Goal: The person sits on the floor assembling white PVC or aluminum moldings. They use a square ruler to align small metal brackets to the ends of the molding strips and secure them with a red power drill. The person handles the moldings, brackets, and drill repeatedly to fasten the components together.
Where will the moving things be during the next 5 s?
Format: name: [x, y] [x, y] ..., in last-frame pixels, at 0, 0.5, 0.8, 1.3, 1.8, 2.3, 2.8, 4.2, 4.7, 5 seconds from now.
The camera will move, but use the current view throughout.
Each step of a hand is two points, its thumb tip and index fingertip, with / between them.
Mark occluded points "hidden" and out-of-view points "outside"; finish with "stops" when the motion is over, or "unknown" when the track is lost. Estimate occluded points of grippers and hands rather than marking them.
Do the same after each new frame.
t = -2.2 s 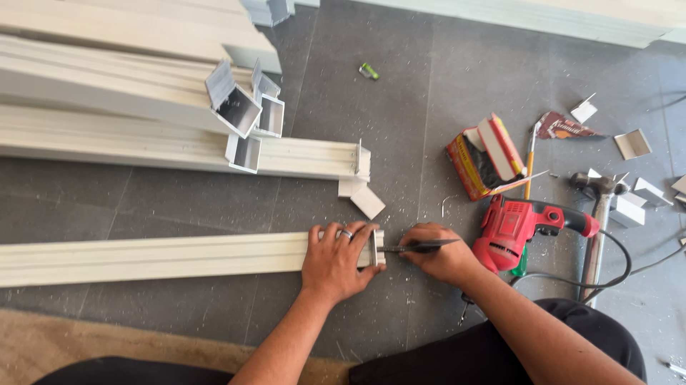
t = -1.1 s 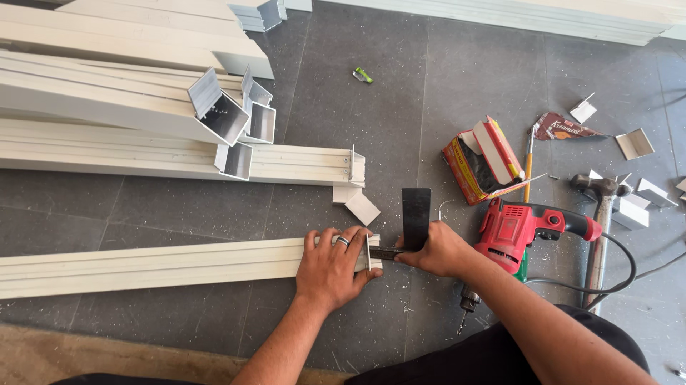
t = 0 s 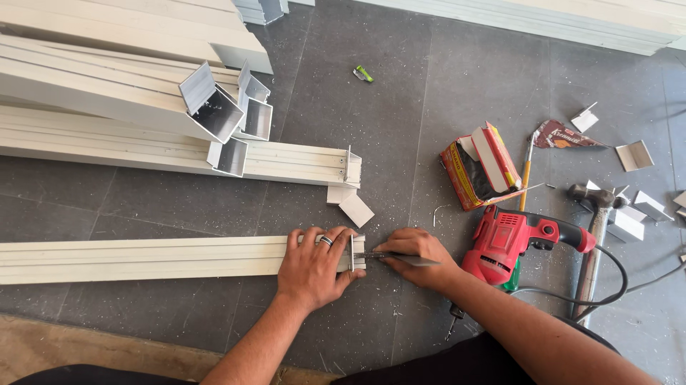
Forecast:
long white grooved molding strip: [180, 258] [134, 276] [134, 282] [148, 280] [152, 280] [159, 278] [183, 268] [220, 263] [228, 264] [248, 265]
black try square: [399, 257] [439, 222] [431, 207] [430, 202] [430, 202] [430, 202] [430, 202] [430, 202] [419, 202] [399, 181]
small metal angle bracket: [356, 252] [360, 264] [371, 272] [376, 274] [376, 273] [376, 273] [374, 263] [377, 256] stops
left hand: [364, 274]/[348, 231] [368, 285]/[349, 236] [383, 292]/[362, 243] [384, 298]/[370, 246] [376, 300]/[371, 244] [369, 302]/[367, 248] [368, 286]/[360, 239] [380, 278]/[366, 232] [383, 276]/[366, 232] [384, 279]/[372, 234]
right hand: [385, 263]/[378, 252] [408, 256]/[418, 239] [412, 226]/[453, 202] [383, 253]/[378, 274] [382, 261]/[377, 271] [386, 243]/[373, 268] [376, 238]/[371, 257] [380, 214]/[381, 246] [438, 193]/[460, 179] [403, 206]/[422, 176]

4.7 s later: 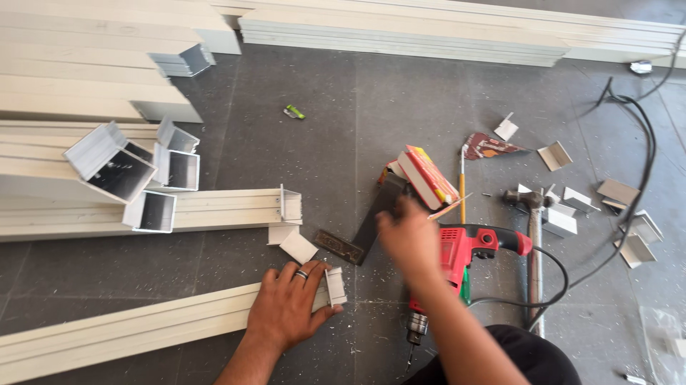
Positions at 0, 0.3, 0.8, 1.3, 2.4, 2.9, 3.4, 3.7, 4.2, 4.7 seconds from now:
long white grooved molding strip: [171, 323] [194, 321] [183, 318] [183, 318] [176, 320] [168, 323] [172, 323] [171, 325] [175, 325] [162, 328]
black try square: [370, 228] [346, 210] stops
red power drill: [456, 248] [456, 248] [456, 248] [456, 248] [456, 248] [456, 248] [456, 248] [452, 245] [469, 225] [468, 230]
red and yellow cardboard box: [422, 182] [422, 182] [428, 184] [428, 187] [407, 167] stops
right hand: [383, 217]/[402, 200] [352, 234]/[366, 203] [469, 184]/[465, 171] [442, 206]/[437, 193] [413, 223]/[406, 216] [384, 204]/[379, 200] [390, 287]/[383, 279] [386, 296]/[388, 287] [399, 258]/[390, 247] [385, 294]/[374, 286]

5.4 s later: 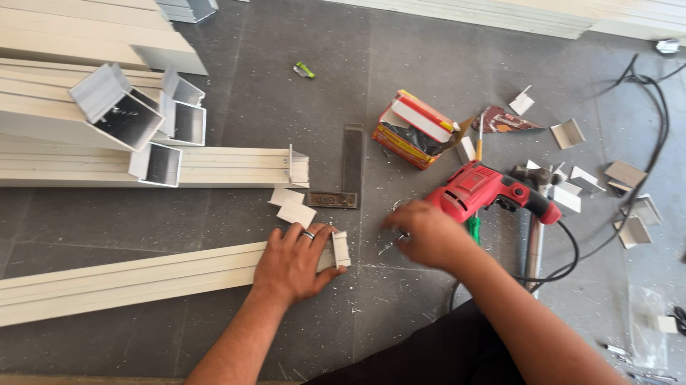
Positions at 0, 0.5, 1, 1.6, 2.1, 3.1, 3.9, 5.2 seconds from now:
long white grooved molding strip: [175, 275] [200, 272] [204, 270] [205, 269] [171, 275] [147, 279] [201, 270] [160, 273]
small metal angle bracket: [466, 150] [466, 150] [466, 150] [466, 150] [460, 146] [349, 247] [338, 242] [342, 141]
right hand: [401, 242]/[385, 228] [476, 212]/[484, 206] [497, 164]/[503, 158] [443, 172]/[461, 160] [444, 170]/[466, 157] [359, 240]/[350, 235] [345, 254]/[338, 235] [348, 198]/[351, 181]

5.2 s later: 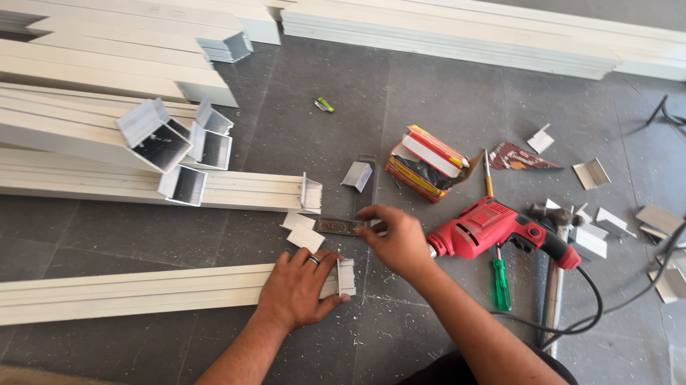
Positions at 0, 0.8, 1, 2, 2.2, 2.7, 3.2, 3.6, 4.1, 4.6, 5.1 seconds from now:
long white grooved molding strip: [177, 290] [108, 297] [108, 297] [105, 298] [106, 298] [104, 300] [111, 299] [115, 298] [140, 298] [177, 301] [201, 301]
small metal angle bracket: [305, 238] [290, 238] [289, 236] [289, 240] [286, 245] [289, 247] [285, 238] [284, 235] [311, 224] [397, 281] [377, 290]
small metal angle bracket: [297, 221] [297, 221] [297, 221] [289, 229] [287, 233] [287, 232] [270, 235] [271, 233] [292, 218] [375, 281] [367, 280]
right hand: [358, 231]/[362, 214] [292, 237]/[303, 228] [285, 248]/[299, 235] [283, 255]/[298, 222] [280, 258]/[299, 230] [279, 256]/[298, 234] [277, 262]/[283, 226] [280, 259]/[288, 230] [304, 242]/[308, 218] [384, 299]/[396, 294] [375, 315]/[384, 298]

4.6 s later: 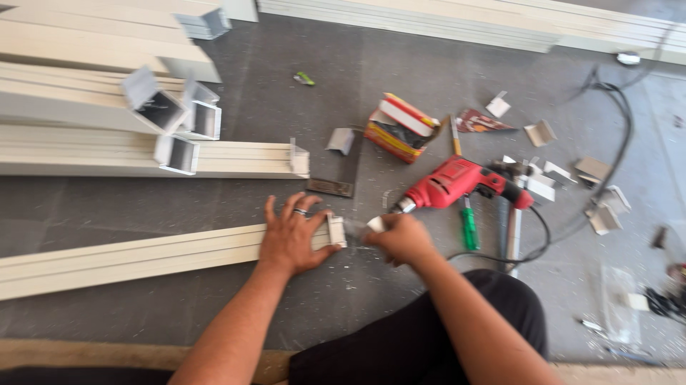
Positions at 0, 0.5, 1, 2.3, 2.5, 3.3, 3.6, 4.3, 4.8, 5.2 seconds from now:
long white grooved molding strip: [171, 255] [196, 252] [178, 250] [161, 254] [163, 253] [157, 253] [160, 254] [186, 249] [184, 249] [178, 248]
small metal angle bracket: [374, 225] [355, 239] [352, 234] [348, 233] [348, 235] [356, 220] [352, 218] [338, 228] stops
small metal angle bracket: [355, 229] [348, 232] [347, 240] [341, 240] [342, 240] [346, 223] [342, 224] [329, 230] stops
right hand: [365, 239]/[375, 235] [357, 258]/[363, 244] [359, 229]/[367, 233] [346, 252]/[338, 217] [351, 254]/[343, 219] [355, 232]/[349, 210] [347, 226]/[356, 205] [336, 231]/[342, 220] [338, 227]/[342, 211] [338, 238]/[335, 217]

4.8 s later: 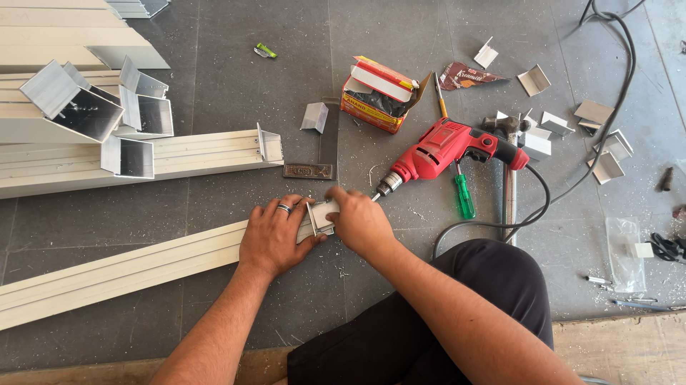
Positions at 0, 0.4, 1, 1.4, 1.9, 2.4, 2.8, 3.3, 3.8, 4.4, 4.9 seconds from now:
long white grooved molding strip: [164, 262] [157, 262] [154, 262] [153, 264] [155, 262] [186, 255] [205, 248] [205, 245] [171, 250] [187, 252] [240, 239]
small metal angle bracket: [327, 213] [330, 216] [328, 214] [327, 209] [338, 162] [313, 127] stops
small metal angle bracket: [320, 220] [321, 220] [321, 220] [329, 224] [333, 209] [338, 160] [340, 160] [340, 160] [340, 160] [357, 130] [362, 131]
right hand: [328, 217]/[331, 199] [330, 229]/[325, 206] [329, 228]/[324, 205] [334, 221]/[331, 196] [339, 213]/[332, 190] [345, 164]/[358, 148] [367, 143]/[374, 133] [412, 115]/[409, 107] [363, 145]/[361, 137] [340, 161]/[345, 142] [330, 199]/[325, 170]

